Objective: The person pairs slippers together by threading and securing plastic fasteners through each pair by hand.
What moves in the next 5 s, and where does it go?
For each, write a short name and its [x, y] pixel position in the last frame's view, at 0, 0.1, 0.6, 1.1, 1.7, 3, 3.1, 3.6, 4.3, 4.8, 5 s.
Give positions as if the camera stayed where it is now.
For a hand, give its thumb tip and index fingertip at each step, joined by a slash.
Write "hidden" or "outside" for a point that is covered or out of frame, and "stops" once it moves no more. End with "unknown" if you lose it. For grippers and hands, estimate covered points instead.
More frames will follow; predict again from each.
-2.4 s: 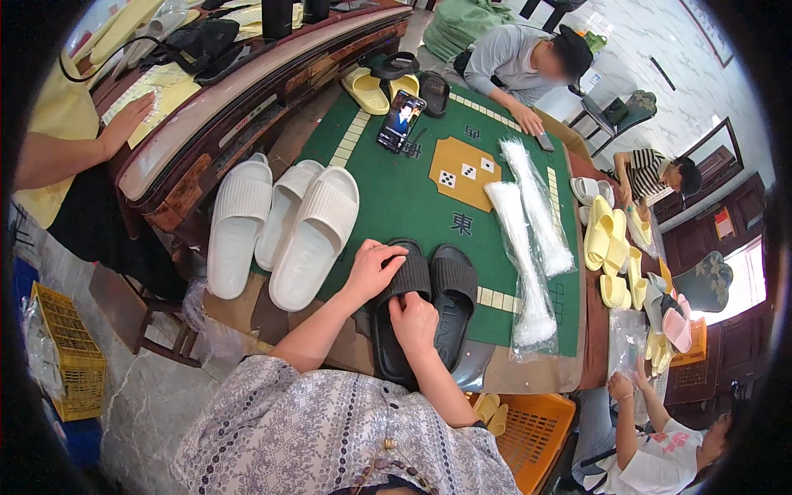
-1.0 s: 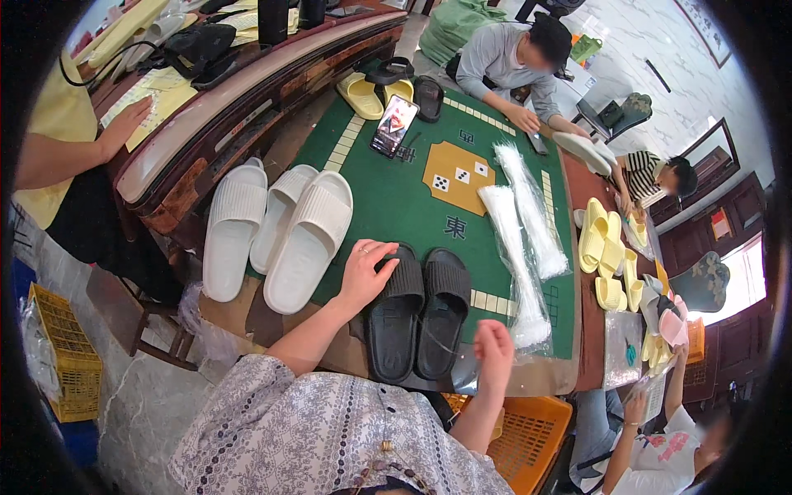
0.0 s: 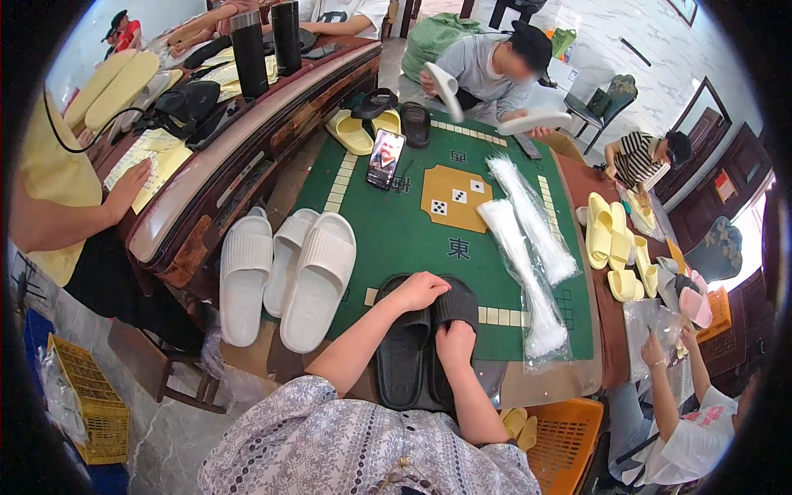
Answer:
thin clear plastic fastener: hidden hidden [440, 293] [435, 269] [432, 265] [434, 269] stops
left hand: [447, 291]/[449, 290] [445, 289]/[447, 287] [441, 286]/[443, 277] [431, 261]/[431, 253] [427, 259]/[433, 246] [428, 264]/[430, 260] [430, 265]/[433, 262] [432, 267]/[434, 266] stops
right hand: [443, 323]/[448, 329] [443, 322]/[447, 328] [445, 324]/[449, 327] [442, 275]/[449, 270] [442, 272]/[444, 275] stops

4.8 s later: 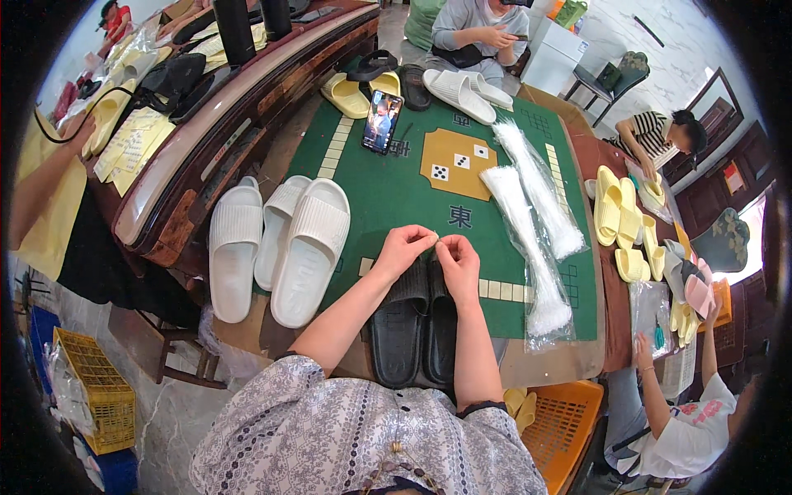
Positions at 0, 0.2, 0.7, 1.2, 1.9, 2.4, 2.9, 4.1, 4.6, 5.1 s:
left hand: [434, 237]/[435, 239] [433, 238]/[435, 238] [433, 244]/[434, 245] [427, 230]/[429, 230] [426, 231]/[426, 231] [425, 230]/[426, 230] [432, 237]/[432, 236] [428, 232]/[428, 232] [427, 230]/[427, 229] [430, 267]/[429, 255]
right hand: [441, 243]/[442, 245] [441, 245]/[441, 246] [440, 247]/[441, 249] [441, 246]/[443, 244] [441, 246]/[448, 240] [440, 247]/[447, 240] [441, 245]/[449, 239] [441, 246]/[450, 239] [444, 245]/[451, 237] [446, 239]/[453, 231]

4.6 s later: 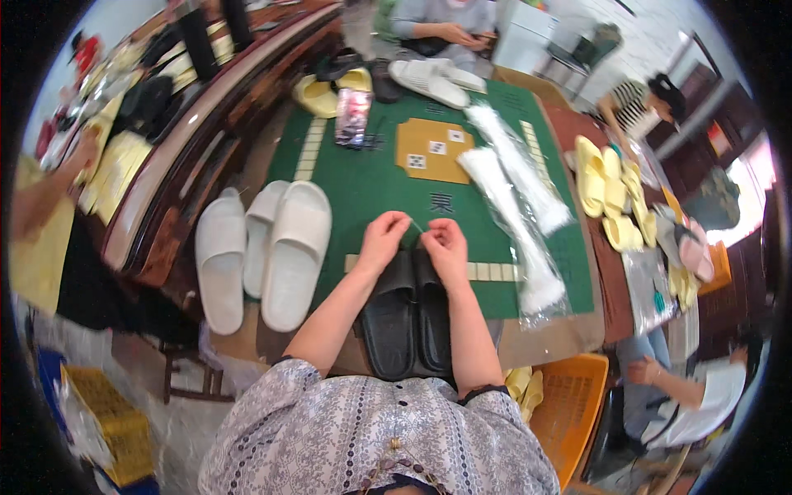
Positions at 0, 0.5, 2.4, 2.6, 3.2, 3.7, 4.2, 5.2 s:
left hand: [403, 220]/[404, 219] [409, 256]/[407, 244] unknown
right hand: [422, 233]/[428, 224] [424, 227]/[430, 218] [446, 223]/[448, 220] [454, 223]/[453, 222] [447, 231]/[442, 218] [446, 228]/[445, 215] [457, 226]/[461, 221] [448, 227]/[450, 224]

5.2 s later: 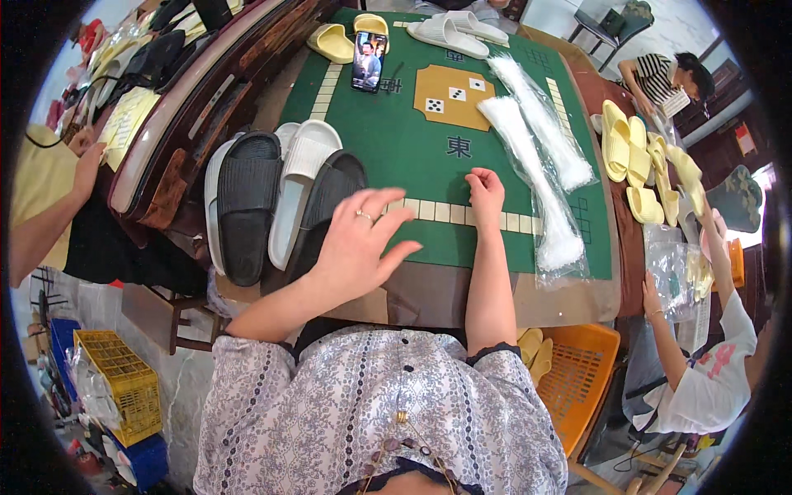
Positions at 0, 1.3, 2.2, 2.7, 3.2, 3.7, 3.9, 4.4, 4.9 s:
yellow slipper (left foot): hidden hidden hidden hidden [522, 363] [561, 327] [501, 259] [473, 236] [444, 272]
yellow slipper (right foot): hidden hidden hidden hidden [536, 345] [570, 262] [488, 191] [500, 175] [507, 185]
left hand: [410, 249]/[406, 216] [423, 217]/[421, 213] [416, 217]/[415, 213] [414, 216]/[414, 213] [414, 214]/[414, 211] [425, 223]/[420, 196] [426, 239]/[414, 183] [475, 259]/[475, 206] [459, 291]/[482, 252]
right hand: [470, 175]/[472, 171] [470, 176]/[471, 174] [526, 369]/[522, 372] [500, 319]/[501, 324] [532, 378]/[528, 363] [570, 342]/[567, 321] [516, 273]/[500, 253] [502, 242]/[498, 214] [461, 211]/[441, 192]

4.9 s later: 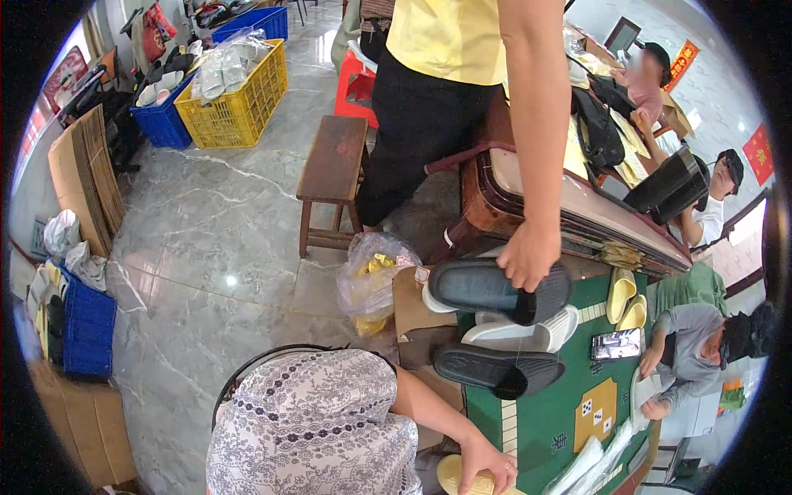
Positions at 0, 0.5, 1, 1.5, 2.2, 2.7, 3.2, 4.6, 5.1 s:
yellow slipper (left foot): [468, 476] [512, 450] [478, 468] [489, 448] [494, 438] stops
yellow slipper (right foot): [544, 489] [536, 494] outside [497, 490] [501, 476] stops
left hand: [460, 494]/outside [484, 467]/[503, 471] [511, 466]/[546, 453] [493, 443]/[502, 447] [493, 435]/[501, 437] unknown
right hand: [515, 467]/[522, 442] [519, 449]/[514, 422] [506, 483]/[499, 457] outside outside outside outside outside unknown

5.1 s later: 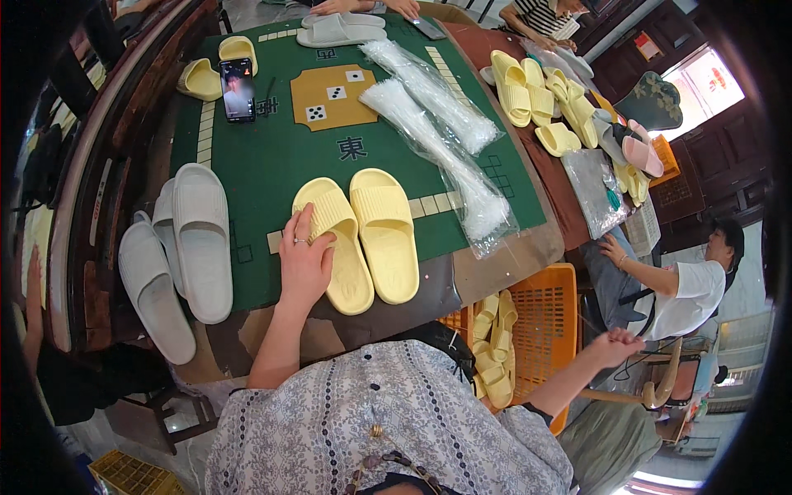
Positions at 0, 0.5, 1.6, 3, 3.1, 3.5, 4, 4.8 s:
yellow slipper (left foot): [335, 245] [335, 245] [330, 248] [319, 265] stops
thin clear plastic fastener: [593, 323] [380, 245] [375, 271] [432, 268] [435, 259] [423, 232] [386, 236] hidden
left hand: [328, 251]/[330, 239] [354, 260]/[355, 244] [316, 224]/[309, 211] [306, 185]/[307, 179] [307, 186]/[308, 180] [310, 187]/[308, 179] [324, 178]/[326, 172] [379, 201]/[377, 201]
right hand: [641, 337]/[633, 336] [405, 258]/[409, 240] [388, 288]/[396, 290] [477, 272]/[476, 274] [485, 263]/[483, 267] [501, 235]/[492, 233] [402, 240]/[404, 246] [393, 232]/[391, 242]

